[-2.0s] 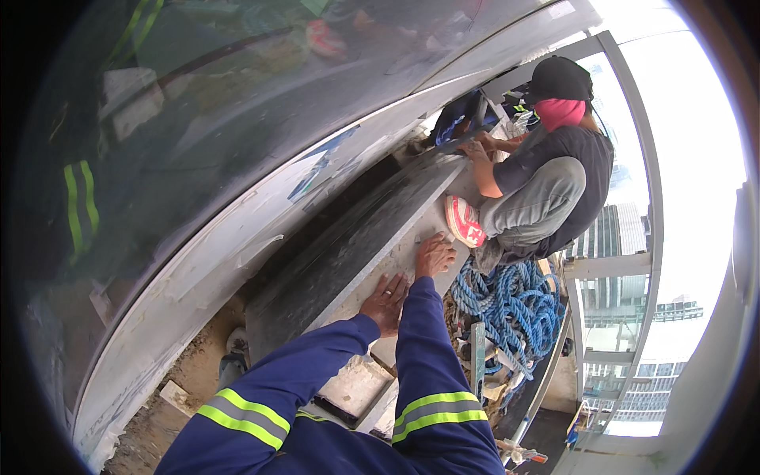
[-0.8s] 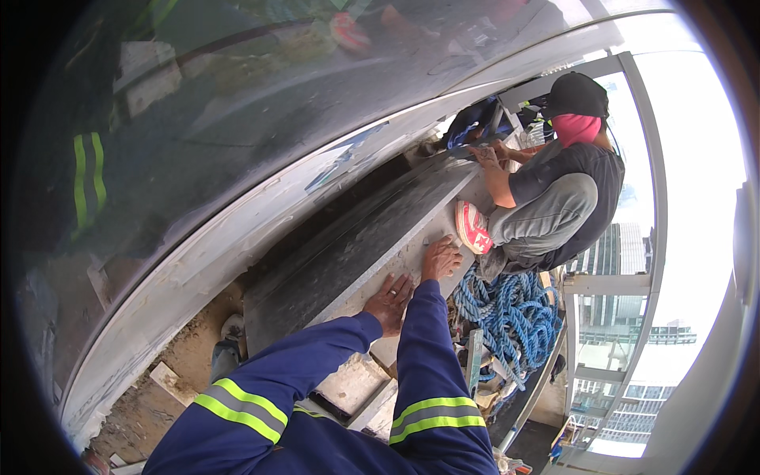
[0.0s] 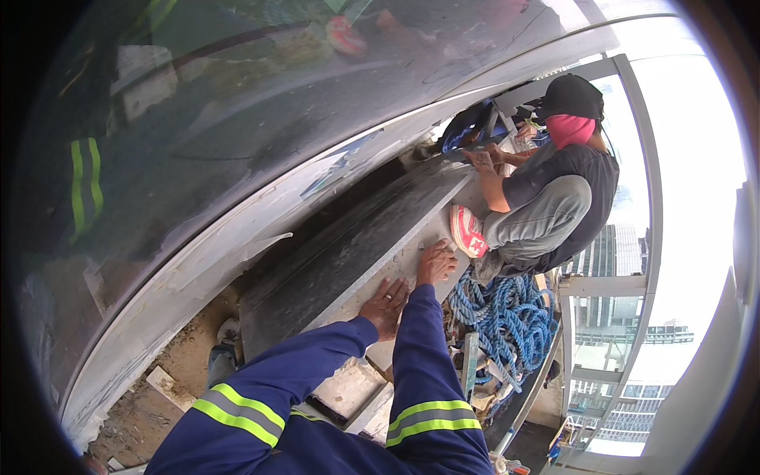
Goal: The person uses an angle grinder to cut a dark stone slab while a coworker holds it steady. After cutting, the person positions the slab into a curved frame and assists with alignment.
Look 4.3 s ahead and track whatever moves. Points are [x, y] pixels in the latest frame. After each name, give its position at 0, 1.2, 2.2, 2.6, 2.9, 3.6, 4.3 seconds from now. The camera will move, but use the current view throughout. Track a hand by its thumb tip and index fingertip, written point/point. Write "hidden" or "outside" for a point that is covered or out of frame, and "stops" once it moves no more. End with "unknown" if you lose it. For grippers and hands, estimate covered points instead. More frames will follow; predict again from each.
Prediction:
left hand: [406, 324]/[409, 290] [404, 323]/[408, 290] [404, 325]/[407, 292] [417, 344]/[405, 338] [452, 160]/[451, 167] [465, 153]/[466, 156] [464, 162]/[466, 165]

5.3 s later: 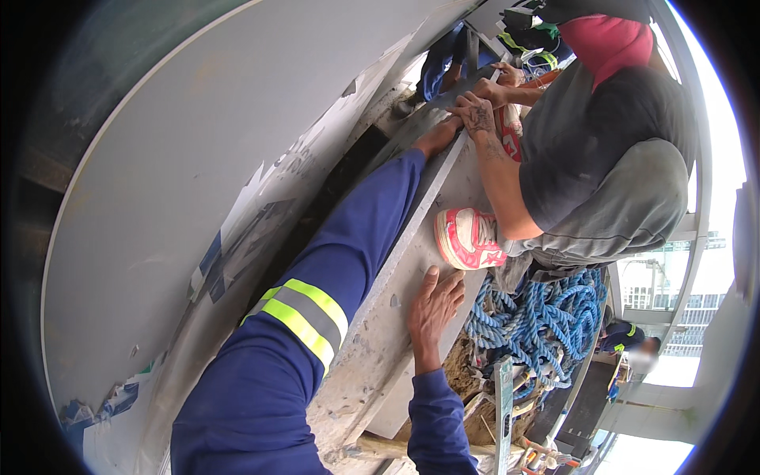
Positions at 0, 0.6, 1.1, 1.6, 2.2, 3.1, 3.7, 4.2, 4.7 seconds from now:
dark stone slab: [410, 211] [418, 203] [360, 165] [363, 168] [361, 176] [343, 200] [330, 213] [332, 216] [327, 220]
left hand: [462, 116]/[467, 116] [469, 122]/[470, 119] [465, 118]/[456, 103] [466, 118]/[466, 110] [473, 126]/[468, 111] [478, 125]/[473, 120] stops

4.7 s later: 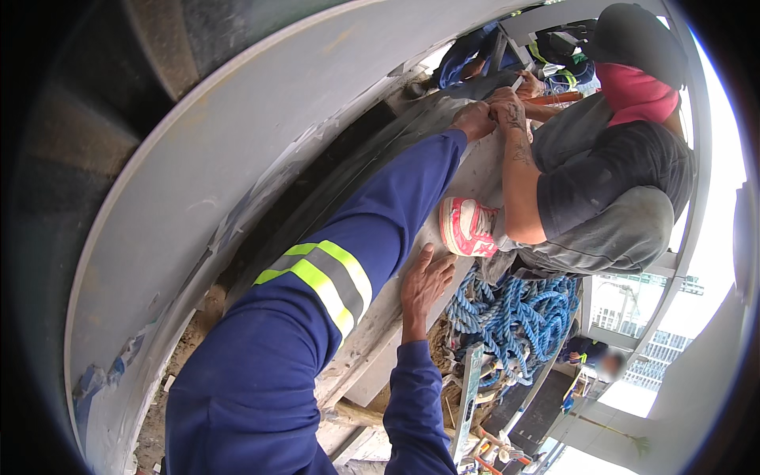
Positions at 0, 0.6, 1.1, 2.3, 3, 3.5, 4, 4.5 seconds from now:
dark stone slab: [338, 185] [340, 188] [338, 196] [328, 199] [326, 202] [329, 198] stops

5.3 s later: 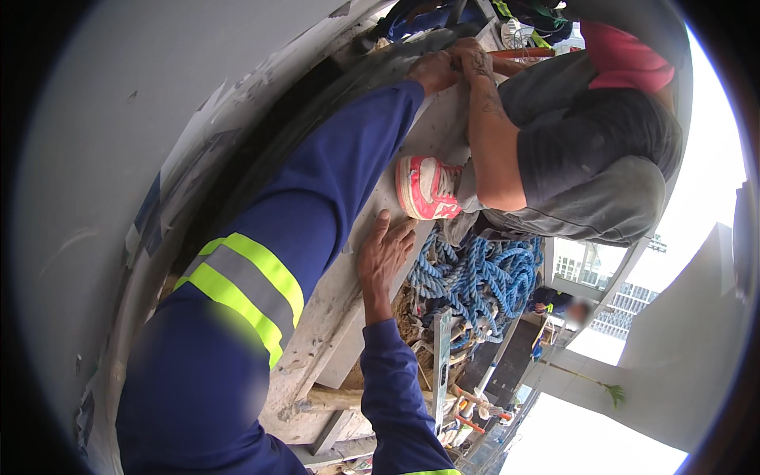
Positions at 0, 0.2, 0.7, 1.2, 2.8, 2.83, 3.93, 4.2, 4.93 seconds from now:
dark stone slab: [271, 162] [264, 159] [267, 157] [267, 157] [336, 187] [335, 188] [337, 192] [340, 191] [330, 193]
left hand: [455, 75]/[453, 63] [450, 72]/[450, 61] [453, 75]/[452, 62] [454, 77]/[454, 65] [353, 103]/[358, 95] [347, 104]/[350, 95] [364, 86]/[363, 88] [362, 83]/[351, 88] [343, 88]/[335, 80]

